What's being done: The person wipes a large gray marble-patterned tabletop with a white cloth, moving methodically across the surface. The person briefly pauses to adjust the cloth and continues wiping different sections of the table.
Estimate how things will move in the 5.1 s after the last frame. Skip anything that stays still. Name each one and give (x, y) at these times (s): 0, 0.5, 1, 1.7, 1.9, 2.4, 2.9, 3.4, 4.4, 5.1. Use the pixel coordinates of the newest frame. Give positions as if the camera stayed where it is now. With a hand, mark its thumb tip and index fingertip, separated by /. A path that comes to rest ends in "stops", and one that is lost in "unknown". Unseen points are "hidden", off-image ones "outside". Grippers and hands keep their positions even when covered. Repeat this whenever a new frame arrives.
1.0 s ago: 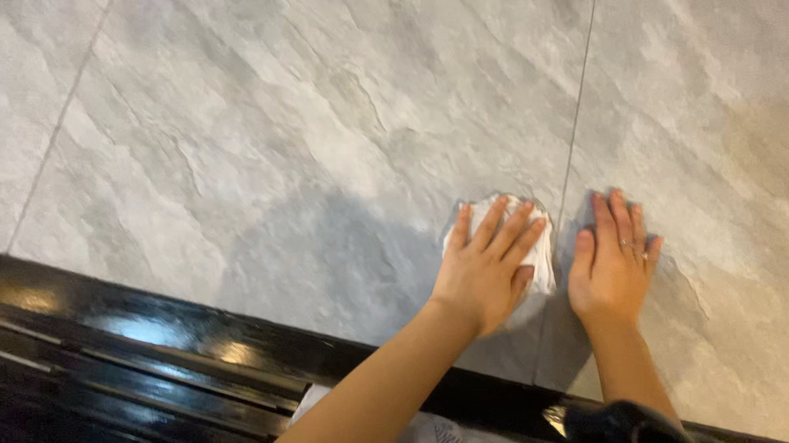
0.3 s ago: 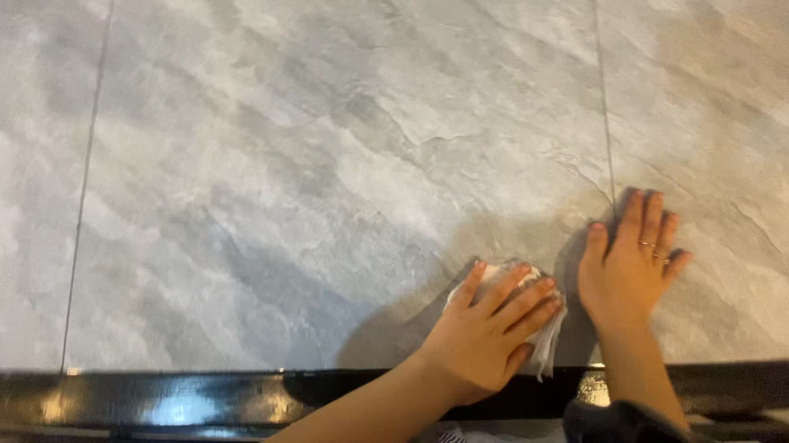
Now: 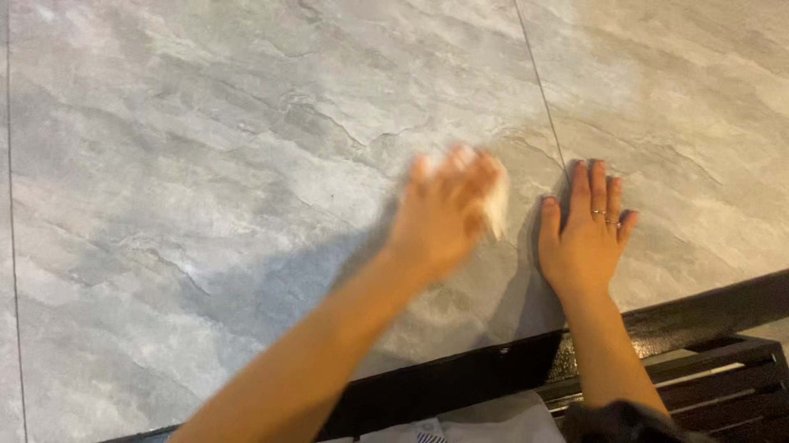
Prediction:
white cloth: (461, 194) (375, 217) (464, 172) (370, 219) (406, 187) (377, 82) (309, 194) (436, 200) (429, 290) (305, 230)
left hand: (483, 215)/(493, 165) (414, 239)/(407, 184) (494, 192)/(501, 140) (405, 231)/(388, 178) (439, 208)/(436, 155) (396, 95)/(401, 45) (341, 207)/(328, 151) (468, 207)/(471, 153) (461, 301)/(458, 248) (328, 230)/(306, 180)
right hand: (550, 202)/(582, 165) (551, 196)/(582, 160) (542, 208)/(575, 170) (523, 210)/(557, 171) (516, 217)/(551, 177) (518, 220)/(551, 178) (528, 207)/(560, 168) (530, 208)/(560, 168) (532, 194)/(563, 158) (517, 187)/(545, 151)

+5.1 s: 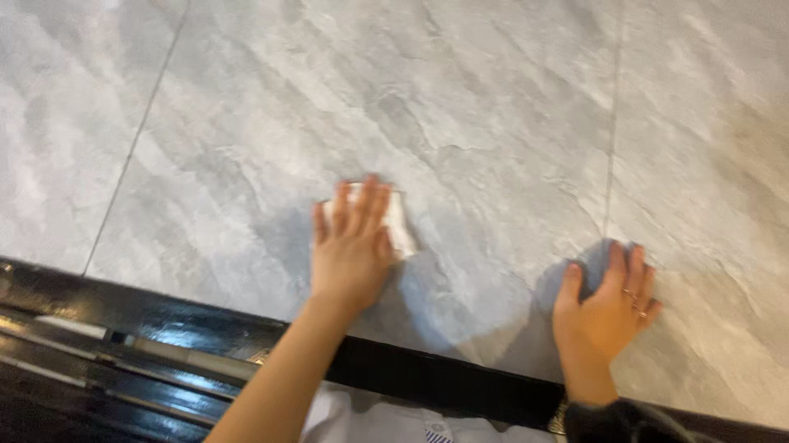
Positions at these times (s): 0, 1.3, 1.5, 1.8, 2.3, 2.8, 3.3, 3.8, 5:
white cloth: (364, 225) (265, 230) (294, 286) (350, 259) (329, 179) (233, 257) (330, 214) (219, 156) (260, 195)
left hand: (383, 233)/(383, 184) (294, 246)/(289, 193) (325, 298)/(324, 242) (377, 276)/(389, 227) (354, 190)/(363, 140) (264, 264)/(250, 210) (356, 228)/(357, 177) (245, 159)/(232, 116) (277, 194)/(272, 146)
right hand: (572, 268)/(614, 245) (475, 261)/(499, 228) (475, 260)/(499, 228) (471, 268)/(498, 233) (470, 266)/(497, 231) (473, 256)/(499, 224) (469, 260)/(496, 228) (474, 257)/(499, 225) (346, 241)/(347, 208)

